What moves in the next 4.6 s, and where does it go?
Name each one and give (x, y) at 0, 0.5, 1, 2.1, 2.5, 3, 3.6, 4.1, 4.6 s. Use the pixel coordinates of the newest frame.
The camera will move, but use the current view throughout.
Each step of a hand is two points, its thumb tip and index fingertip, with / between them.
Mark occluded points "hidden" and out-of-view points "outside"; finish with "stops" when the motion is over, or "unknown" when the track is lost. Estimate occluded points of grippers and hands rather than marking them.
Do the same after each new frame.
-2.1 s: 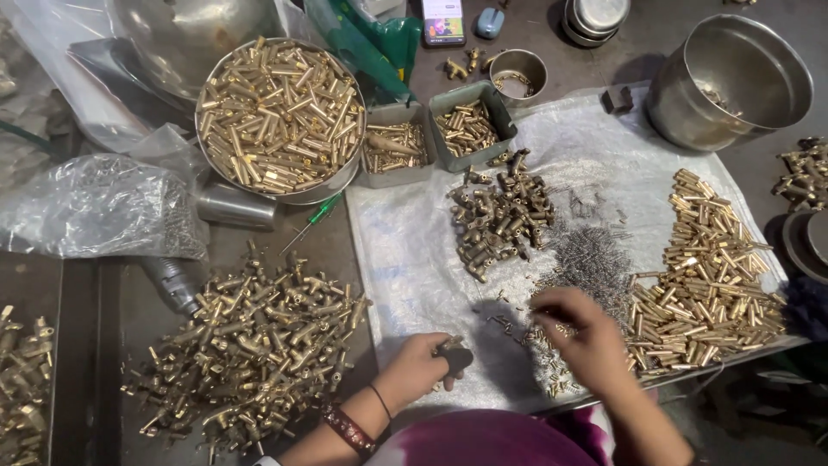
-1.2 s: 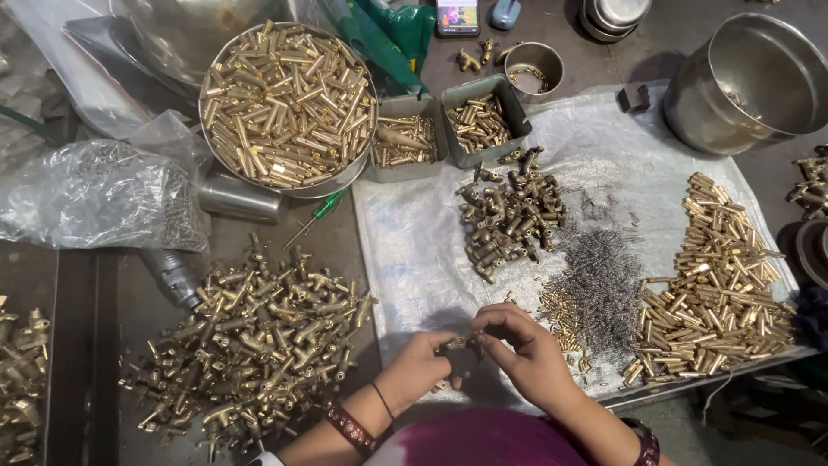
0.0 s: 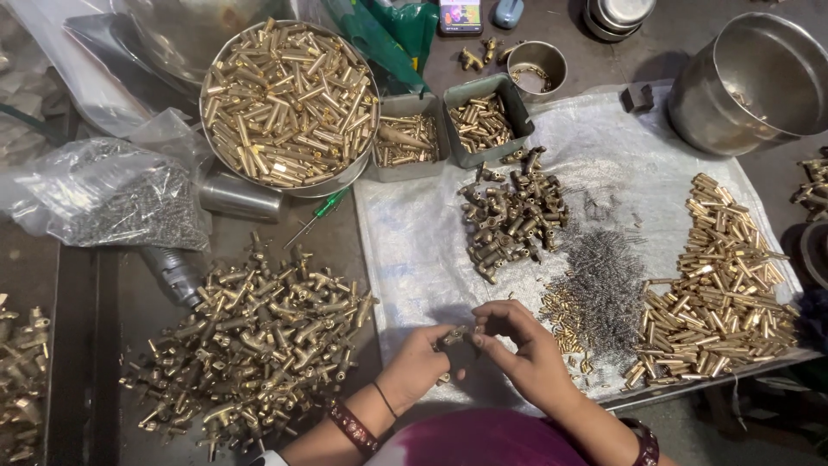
brass valve body: (458, 334) (450, 337) (453, 339) (456, 349) (456, 340) (453, 336) (459, 345) (463, 348) (457, 356)
left hand: (466, 355)/(478, 341) (461, 354)/(471, 351) (463, 356)/(469, 354) (459, 366)/(470, 357) (459, 360)/(472, 348) (463, 351)/(474, 345) (466, 363)/(473, 358) (465, 369)/(483, 360) (465, 373)/(480, 365)
right hand: (479, 339)/(475, 319) (479, 346)/(474, 339) (487, 361)/(481, 343) (482, 358)/(469, 336) (489, 367)/(465, 325) (498, 337)/(490, 323) (518, 312)/(507, 298) (484, 336)/(475, 325) (473, 346)/(467, 337)

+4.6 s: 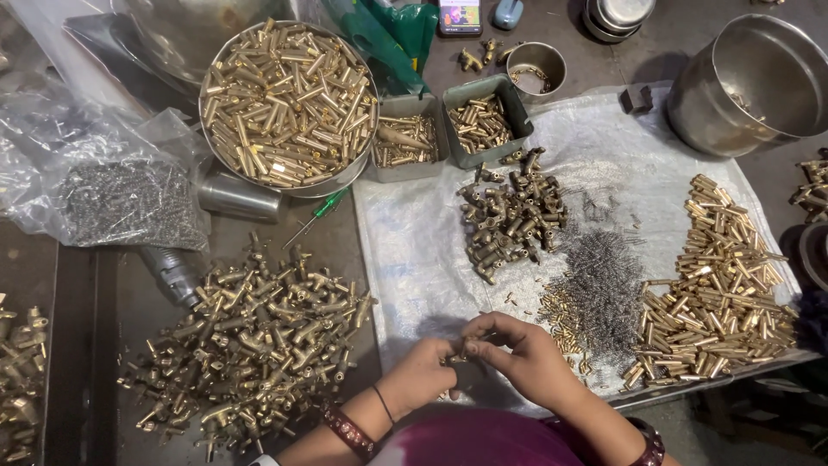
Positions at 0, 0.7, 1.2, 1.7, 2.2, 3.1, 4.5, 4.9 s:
brass valve body: (457, 359) (451, 376) (448, 378) (445, 376) (441, 370) (433, 363) stops
left hand: (464, 375)/(480, 367) (470, 366)/(476, 378) (467, 337)/(486, 344) (462, 340)/(473, 359) (454, 343)/(464, 361) (444, 334)/(455, 359) stops
right hand: (473, 348)/(466, 339) (474, 359)/(466, 348) (470, 361)/(464, 327) (473, 362)/(465, 333) (478, 362)/(468, 333) (523, 301)/(520, 289) (512, 293)/(521, 284) (529, 298)/(526, 285)

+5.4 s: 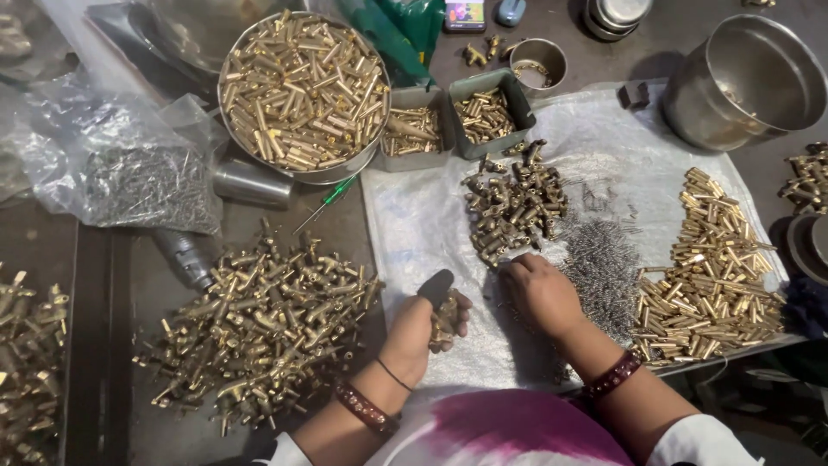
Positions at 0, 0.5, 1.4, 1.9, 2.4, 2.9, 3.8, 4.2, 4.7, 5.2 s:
brass valve body: (444, 322) (454, 347) (446, 357) (447, 354) (447, 355) (462, 386) (442, 360) (431, 351) (436, 342) (439, 348)
left hand: (443, 290)/(466, 310) (449, 303)/(471, 330) (437, 323)/(462, 335) (442, 315)/(461, 329) (445, 324)/(458, 327) (474, 335)/(492, 365) (450, 324)/(467, 351) (437, 321)/(456, 343) (436, 300)/(454, 322) (441, 314)/(459, 330)
right hand: (519, 284)/(506, 265) (481, 345)/(477, 328) (472, 342)/(472, 327) (468, 343)/(469, 328) (471, 347)/(471, 332) (484, 355)/(472, 342) (542, 262)/(537, 252) (513, 288)/(511, 275) (460, 332)/(454, 320) (456, 340)/(464, 331)

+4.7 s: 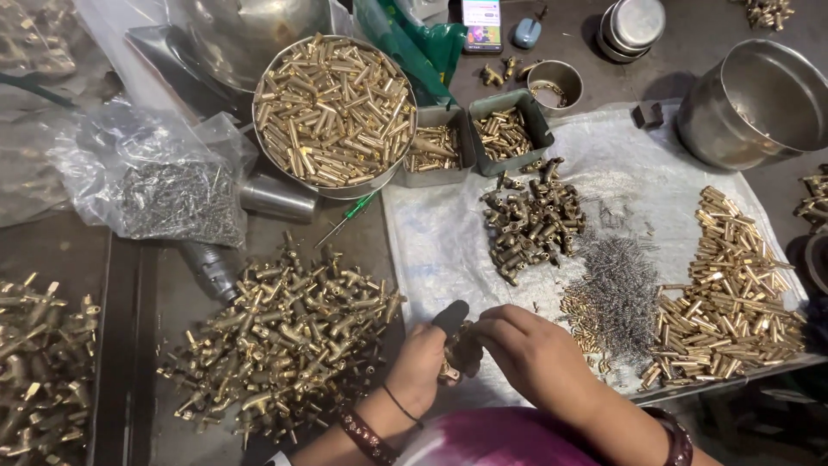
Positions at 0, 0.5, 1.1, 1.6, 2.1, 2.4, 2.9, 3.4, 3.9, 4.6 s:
pile of assembled brass valves: (41, 370) (41, 370) (41, 370) (41, 370) (41, 370) (1, 395) outside outside outside outside
left hand: (456, 310)/(475, 333) (461, 325)/(478, 341) (338, 380)/(318, 336) outside outside outside outside outside outside (174, 446)/(124, 411)
right hand: (483, 343)/(477, 330) (477, 352)/(485, 342) (475, 352)/(474, 340) (416, 323)/(410, 310) (104, 304)/(110, 251) (88, 317)/(88, 267) outside outside outside (214, 426)/(154, 383)

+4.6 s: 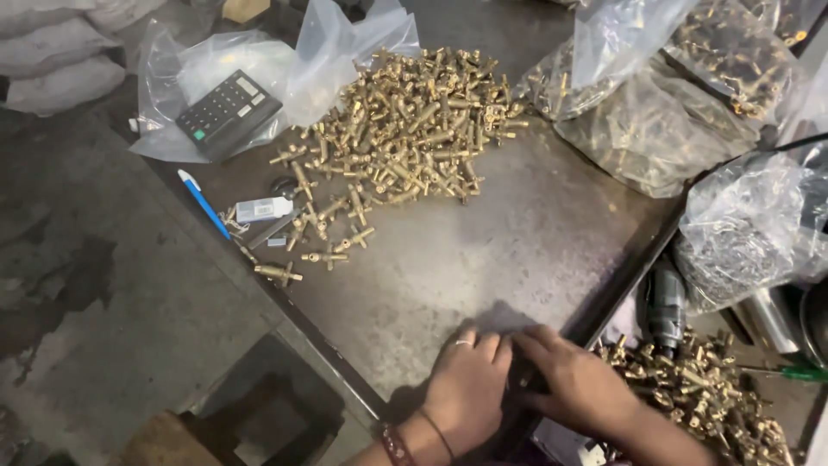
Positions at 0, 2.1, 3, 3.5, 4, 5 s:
left hand: (498, 388)/(504, 336) outside/(558, 458) outside outside outside outside

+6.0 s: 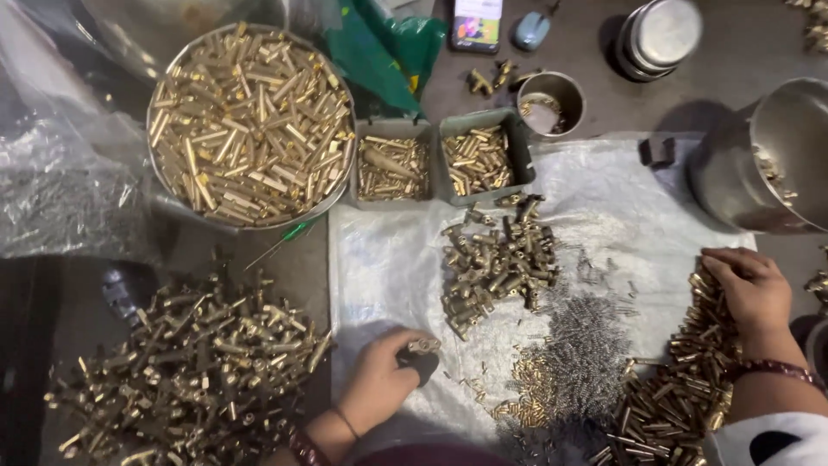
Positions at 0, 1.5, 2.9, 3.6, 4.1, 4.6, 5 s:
pile of brass tubes: (686, 375) (703, 392) stops
brass valve body: (422, 346) (436, 457) (426, 409) hidden hidden hidden hidden
brass valve body: hidden hidden hidden hidden (411, 353) (449, 406) (449, 413)
left hand: (428, 364)/(434, 339) outside/(451, 451) (422, 374)/(438, 385) (256, 371)/(238, 342) (419, 374)/(435, 360) (443, 432)/(464, 403) (443, 448)/(469, 421)
right hand: (707, 267)/(711, 259) (461, 435)/(452, 418) (450, 417)/(449, 403) (545, 302)/(555, 284) (538, 362)/(533, 342) (488, 393)/(489, 373) (461, 438)/(471, 425)

